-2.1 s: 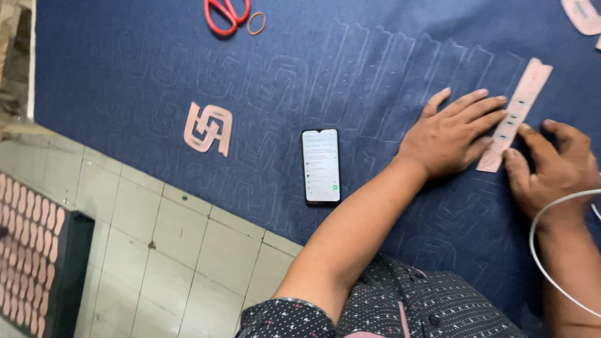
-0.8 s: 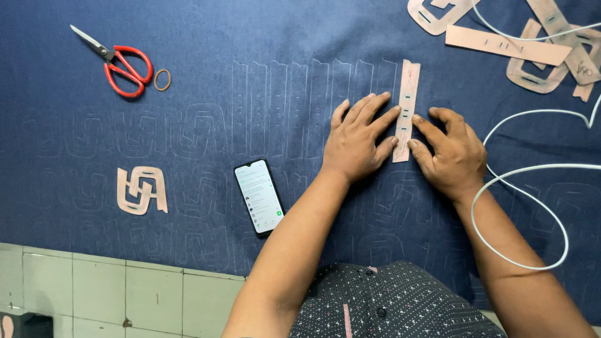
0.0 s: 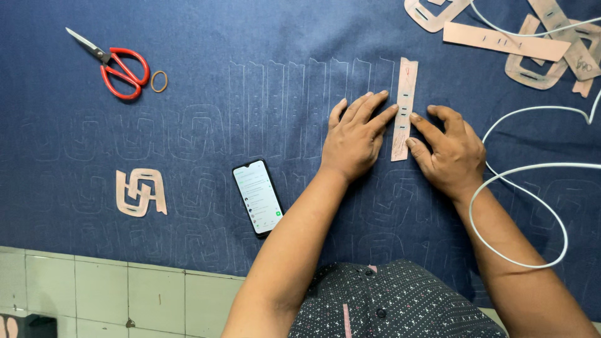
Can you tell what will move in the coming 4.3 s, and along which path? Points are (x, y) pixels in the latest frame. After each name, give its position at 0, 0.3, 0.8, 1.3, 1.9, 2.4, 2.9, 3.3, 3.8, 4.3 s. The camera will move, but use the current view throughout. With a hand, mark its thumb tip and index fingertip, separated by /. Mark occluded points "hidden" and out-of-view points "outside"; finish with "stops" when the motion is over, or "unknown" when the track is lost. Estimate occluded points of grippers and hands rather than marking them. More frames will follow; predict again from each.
thin gold marking pen: hidden hidden hidden hidden (417, 91) (403, 100) (416, 43) (428, 56) (421, 159) (410, 166)
left hand: (382, 133)/(396, 106) (397, 143)/(397, 108) (397, 152)/(400, 116) (397, 153)/(402, 117) (411, 145)/(399, 113) (412, 148)/(405, 119) (405, 133)/(404, 126) (398, 131)/(403, 118) (391, 136)/(401, 102) (391, 143)/(402, 109)
right hand: (408, 143)/(414, 119) (409, 144)/(415, 120) (408, 145)/(414, 122) (409, 146)/(414, 122) (422, 90)/(421, 83) (402, 94)/(406, 95) (417, 46)/(419, 46) (434, 52)/(438, 53) (420, 165)/(422, 160) (408, 173)/(409, 166)

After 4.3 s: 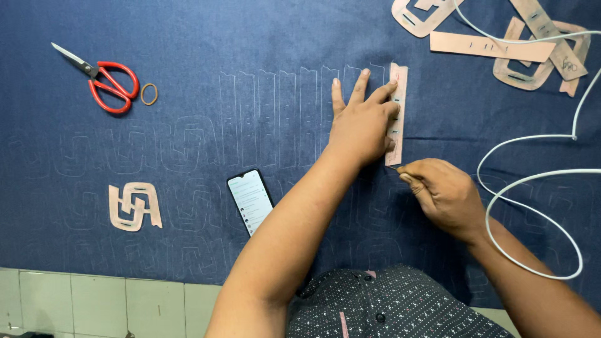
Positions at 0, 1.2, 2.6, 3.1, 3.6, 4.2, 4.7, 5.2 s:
thin gold marking pen: (406, 172) (419, 134) (419, 99) (480, 160) (488, 165) (489, 166) (494, 112) hidden
left hand: (386, 148)/(395, 116) (389, 146)/(392, 111) (387, 147)/(389, 115) (484, 274)/(499, 250) unknown
right hand: (404, 178)/(404, 172) (412, 133)/(411, 132) (420, 98)/(413, 96) (474, 171)/(484, 153) (479, 171)/(489, 160) (480, 174)/(491, 159) (486, 125)/(494, 103) (409, 97)/(418, 67)

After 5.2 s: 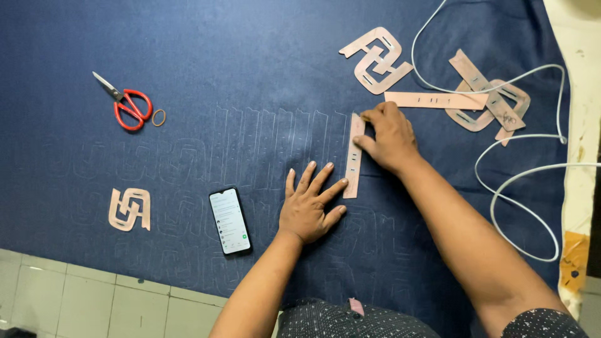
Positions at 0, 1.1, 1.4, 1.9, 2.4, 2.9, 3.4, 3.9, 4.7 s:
pink notched strip template: (354, 156) (377, 162) (375, 157) (373, 156) (372, 156) (373, 155) (372, 155) (372, 156) (376, 155)
thin gold marking pen: hidden (389, 177) (388, 178) (387, 177) (386, 177) (386, 177) (385, 177) (384, 179) (367, 155)
left hand: (345, 209)/(346, 180) (362, 185)/(364, 150) (361, 186)/(365, 152) (360, 182)/(363, 151) (360, 181)/(363, 151) (360, 181)/(364, 151) (360, 182)/(363, 150) (360, 187)/(363, 152) (379, 197)/(376, 183)
right hand: (356, 138)/(364, 115) (380, 196)/(385, 159) (376, 203)/(384, 158) (376, 200)/(379, 159) (375, 199)/(379, 159) (374, 202)/(378, 159) (374, 200)/(377, 159) (374, 202)/(377, 161) (359, 163)/(362, 160)

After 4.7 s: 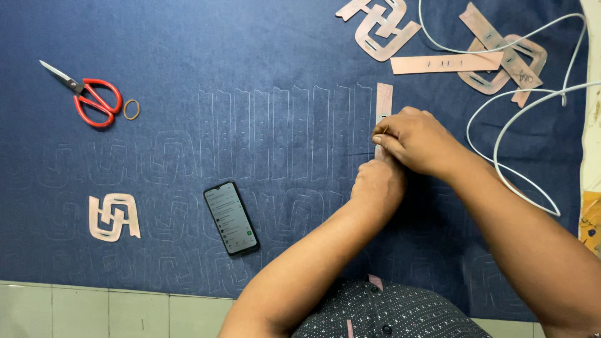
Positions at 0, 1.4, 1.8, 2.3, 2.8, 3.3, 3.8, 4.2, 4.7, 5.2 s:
pink notched strip template: (382, 130) (384, 130) (384, 130) (384, 130) (383, 129) (383, 130) (383, 130) (383, 129) (387, 131) (407, 130)
thin gold marking pen: (383, 131) (408, 178) (397, 182) (394, 139) (404, 148) (406, 137) (397, 131) (405, 116) (425, 143) (423, 161)
left hand: (391, 174)/(387, 160) (375, 164)/(383, 126) (376, 165)/(383, 129) (375, 135)/(382, 128) (376, 154)/(379, 131) (376, 155)/(376, 134) (376, 155)/(376, 133) (377, 155)/(378, 134) (380, 159)/(383, 130) (398, 157)/(403, 119)
right hand: (376, 140)/(377, 136) (403, 180)/(402, 175) (390, 184)/(389, 177) (388, 144)/(388, 140) (400, 147)/(399, 145) (401, 136)/(401, 133) (393, 130)/(392, 126) (402, 115)/(400, 114) (427, 147)/(417, 134) (412, 178)/(416, 145)

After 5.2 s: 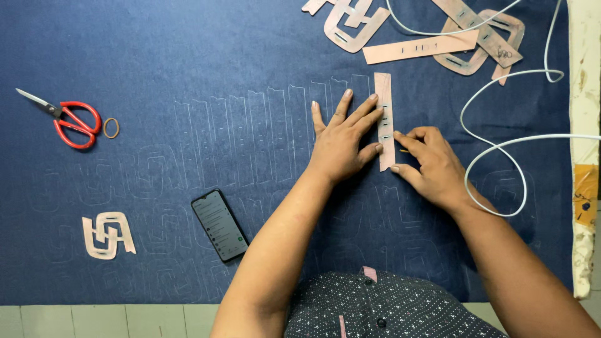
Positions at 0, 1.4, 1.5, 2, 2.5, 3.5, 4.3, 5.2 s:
thin gold marking pen: (405, 151) (390, 111) (386, 112) (383, 62) (400, 78) (403, 179) (411, 135) (406, 116)
left hand: (380, 150)/(381, 110) (390, 153)/(380, 120) (390, 153)/(379, 124) (396, 139)/(391, 131) (385, 132)/(389, 117) (380, 153)/(388, 124) (383, 150)/(386, 119) (383, 150)/(378, 122)
right hand: (395, 170)/(397, 135) (387, 108)/(387, 105) (382, 114)/(382, 112) (381, 64)/(383, 62) (399, 82)/(401, 78) (398, 182)/(393, 174) (408, 135)/(406, 131) (404, 115)/(403, 113)

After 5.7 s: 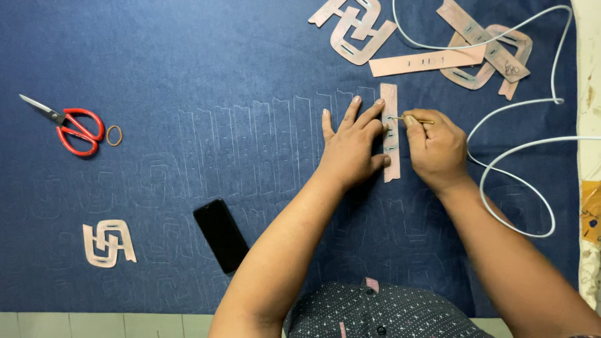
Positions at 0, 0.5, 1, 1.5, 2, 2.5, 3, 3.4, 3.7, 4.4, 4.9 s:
pink notched strip template: (391, 132) (403, 131) (414, 132) stops
thin gold marking pen: (412, 119) (436, 151) (434, 164) (433, 163) (458, 125) (416, 131) (418, 71) (430, 94) (442, 179) (431, 185) (428, 137)
left hand: (388, 164)/(383, 134) (397, 166)/(398, 126) (409, 165)/(412, 123) (409, 164)/(410, 119) (410, 157)/(415, 131) (420, 166)/(415, 147) (414, 163)/(415, 147) (408, 161)/(410, 143) (409, 162)/(414, 129) (408, 158)/(412, 135) (400, 142)/(407, 132)
right hand: (409, 118)/(408, 115) (433, 160)/(429, 143) (421, 181)/(425, 151) (420, 180)/(423, 149) (457, 135)/(453, 124) (412, 133)/(410, 131) (418, 70)/(417, 71) (432, 96)/(431, 98) (437, 179)/(438, 173) (422, 187)/(422, 180) (420, 137)/(421, 132)

